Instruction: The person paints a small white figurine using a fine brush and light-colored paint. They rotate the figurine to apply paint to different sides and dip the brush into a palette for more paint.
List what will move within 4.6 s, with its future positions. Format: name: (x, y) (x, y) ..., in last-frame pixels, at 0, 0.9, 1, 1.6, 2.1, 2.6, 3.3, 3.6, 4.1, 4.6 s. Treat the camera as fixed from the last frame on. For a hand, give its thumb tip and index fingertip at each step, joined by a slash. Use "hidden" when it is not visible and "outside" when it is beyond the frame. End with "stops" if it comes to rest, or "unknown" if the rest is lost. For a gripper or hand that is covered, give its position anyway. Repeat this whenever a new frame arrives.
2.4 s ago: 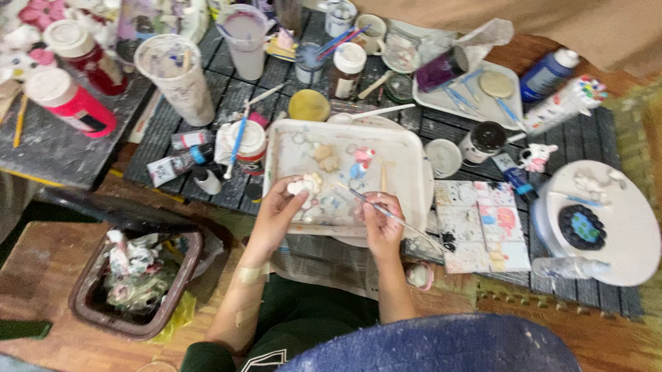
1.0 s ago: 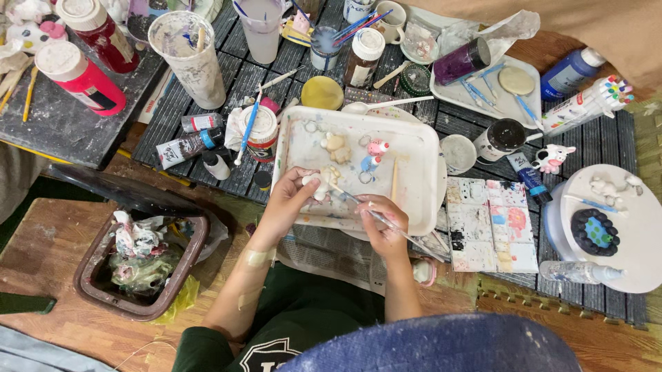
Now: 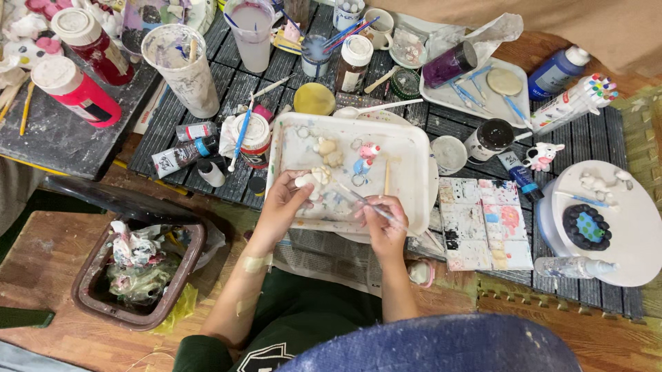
small white figurine keychain: (314, 180) (327, 172) (327, 171) (331, 175) (330, 175) (331, 175) (324, 168) (324, 173) (327, 177) (326, 179)
fine paintbrush with clear handle: (383, 213) (404, 196) (403, 197) (411, 196) (413, 196) (414, 195) (402, 194) stops
left hand: (310, 186)/(311, 173) (328, 185)/(319, 167) (328, 185)/(319, 168) (331, 189)/(324, 171) (331, 190)/(323, 172) (331, 191)/(324, 172) (306, 172)/(314, 166) (309, 174)/(315, 173) stops
right hand: (368, 207)/(372, 203) (374, 183)/(374, 179) (372, 185)/(373, 180) (380, 180)/(379, 178) (382, 183)/(380, 180) (383, 181)/(381, 179) (372, 184)/(371, 178) (363, 184)/(363, 179) (364, 182)/(362, 180) (376, 181)/(371, 178)

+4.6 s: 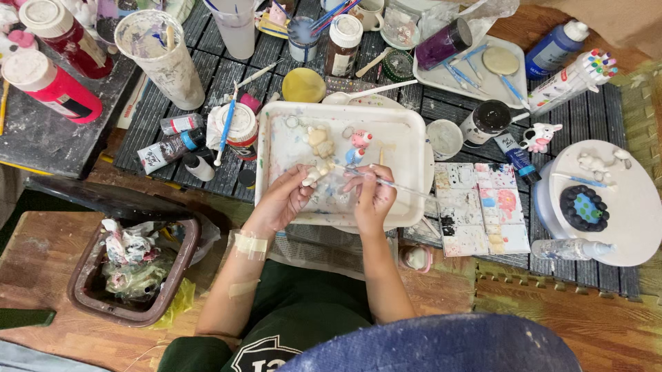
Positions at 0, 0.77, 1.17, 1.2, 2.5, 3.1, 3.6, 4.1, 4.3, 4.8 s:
left hand: (302, 171)/(312, 168) (314, 180)/(308, 160) stops

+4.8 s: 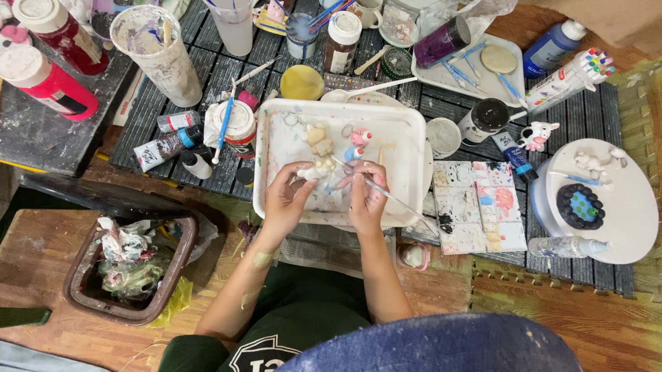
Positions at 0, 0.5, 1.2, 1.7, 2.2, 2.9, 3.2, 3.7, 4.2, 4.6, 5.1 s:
small white figurine keychain: (318, 169) (319, 172) (317, 170) (321, 173) (320, 174) (322, 175) (323, 175) (316, 168) (306, 163) (301, 159) (302, 167)
fine paintbrush with clear handle: (387, 193) (392, 197) (396, 198) (394, 196) (397, 194) (395, 196) (398, 201) (399, 190) (382, 218) (381, 212) (392, 191)
left hand: (314, 182)/(310, 165) (314, 182)/(310, 164) (313, 183)/(309, 162) (316, 185)/(312, 166) (315, 185)/(312, 168) (318, 186)/(314, 169) (318, 186)/(314, 169) (312, 179)/(308, 161) (296, 169)/(288, 154) (288, 163)/(302, 157) (288, 164)/(292, 179)
right hand: (358, 176)/(357, 172) (357, 178)/(355, 176) (360, 178)/(357, 178) (356, 177)/(355, 172) (359, 178)/(357, 174) (356, 179)/(355, 176) (361, 180)/(360, 175) (373, 167)/(369, 163) (368, 170)/(357, 155) (364, 167)/(359, 152) (361, 174)/(366, 168)

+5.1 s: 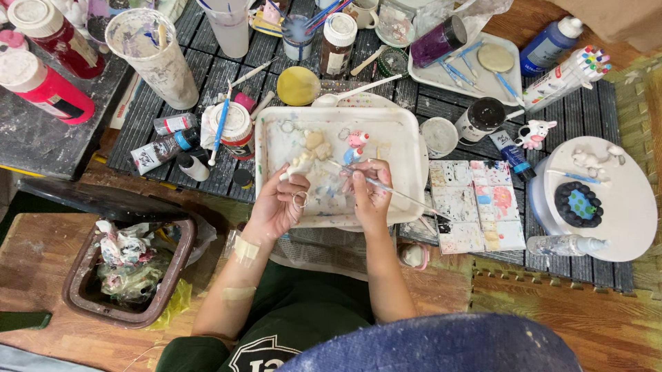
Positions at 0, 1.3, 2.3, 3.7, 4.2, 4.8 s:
small white figurine keychain: (298, 166) (307, 174) (313, 178) (304, 176) (311, 174) (327, 181)
fine paintbrush with clear handle: (388, 189) (385, 196) (388, 198) (392, 198) (395, 212) (384, 218)
left hand: (284, 165)/(288, 179) (295, 168)/(301, 185) (299, 172)/(311, 167) (301, 182)/(300, 166) (307, 181)/(307, 163) (325, 188)/(318, 172)
right hand: (357, 173)/(362, 167) (344, 178)/(348, 174) (358, 182)/(356, 178) (375, 182)/(374, 185) (378, 190)/(378, 188) (377, 187)/(365, 181)

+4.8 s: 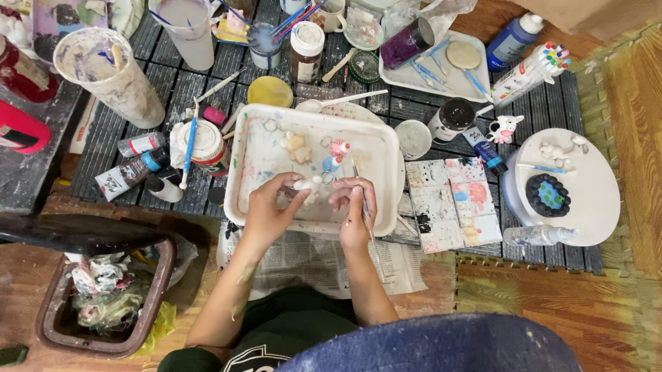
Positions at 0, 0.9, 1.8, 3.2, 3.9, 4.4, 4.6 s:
small white figurine keychain: (308, 186) (342, 197) (307, 196) (305, 187) (306, 193) stops
fine paintbrush with clear handle: (368, 219) (554, 272) (434, 226) (366, 193) (375, 204) (379, 216) (381, 213)
left hand: (307, 193)/(298, 178) (335, 201)/(333, 184) (299, 199)/(302, 184) (297, 190)/(296, 178) (297, 196)/(296, 183) (300, 201)/(298, 194) (301, 201)/(298, 195)
right hand: (359, 188)/(347, 182) (525, 246)/(523, 248) (399, 214)/(404, 211) (354, 187)/(350, 183) (357, 197)/(355, 192) (343, 204)/(349, 199) (339, 200)/(345, 197)

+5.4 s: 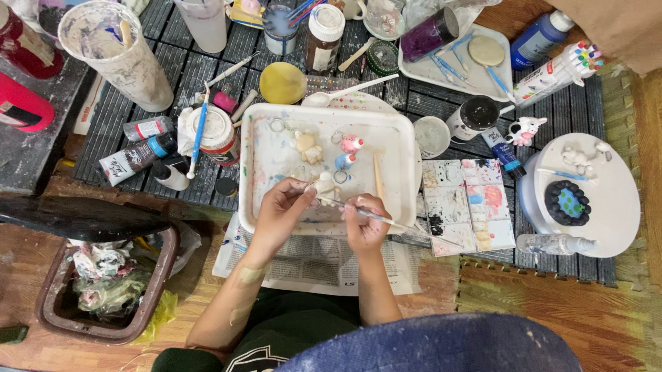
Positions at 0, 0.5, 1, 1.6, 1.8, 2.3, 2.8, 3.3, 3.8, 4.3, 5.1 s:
small white figurine keychain: (325, 187) (326, 190) (328, 193) (349, 202) (344, 203) stops
fine paintbrush with clear handle: (385, 220) (398, 219) (403, 217) (421, 225) (422, 221) (434, 226) (563, 280) (551, 272) (525, 261) (381, 167) (395, 158)
large paint-stained white tray: (328, 168) (328, 168) (328, 168) (328, 168) (328, 168) (328, 168) (320, 165) (341, 168) (336, 168) (327, 172) (327, 173)
left hand: (311, 195)/(311, 193) (311, 193)/(313, 193) (313, 194)/(313, 195) (343, 201)/(335, 195) (336, 202)/(329, 197) (312, 199)/(315, 184) (304, 217)/(309, 204) (310, 220)/(316, 204) (309, 229)/(320, 208) (310, 237)/(324, 212) (313, 240)/(325, 216)
right hand: (349, 206)/(358, 202) (352, 198)/(359, 197) (370, 196)/(371, 198) (405, 201)/(407, 199) (404, 198)/(404, 197) (417, 201)/(416, 197) (540, 255)/(540, 259) (519, 252)/(520, 255) (495, 233)/(495, 233) (349, 179)/(353, 188) (357, 167)/(362, 178)

